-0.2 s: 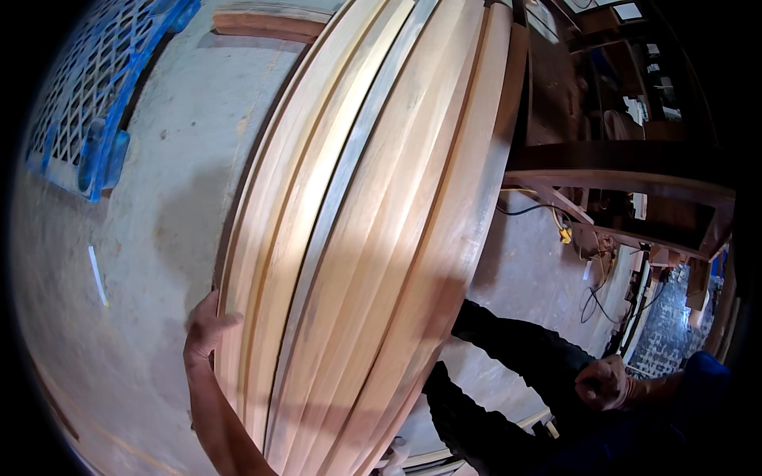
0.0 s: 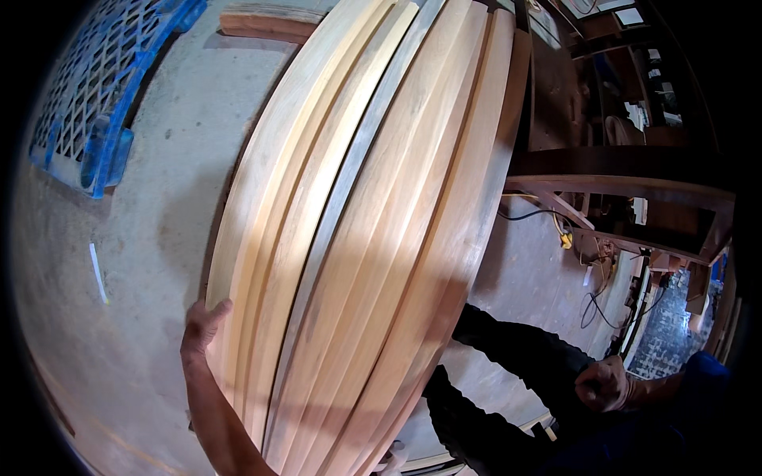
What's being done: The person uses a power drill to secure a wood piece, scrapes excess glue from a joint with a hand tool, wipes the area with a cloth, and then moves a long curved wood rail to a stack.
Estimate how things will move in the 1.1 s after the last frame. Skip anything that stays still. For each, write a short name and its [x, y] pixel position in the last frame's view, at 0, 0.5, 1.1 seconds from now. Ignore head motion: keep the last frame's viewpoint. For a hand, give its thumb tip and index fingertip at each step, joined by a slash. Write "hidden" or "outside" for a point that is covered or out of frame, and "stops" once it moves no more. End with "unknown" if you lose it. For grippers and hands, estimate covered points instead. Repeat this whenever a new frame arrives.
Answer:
long pale wood rail: [251, 184] [257, 183] [361, 143]
left hand: [226, 307]/[223, 296] [242, 318]/[230, 295] outside/[282, 440]
right hand: [581, 383]/[582, 380] [577, 390]/[580, 384] [507, 435]/[479, 352]

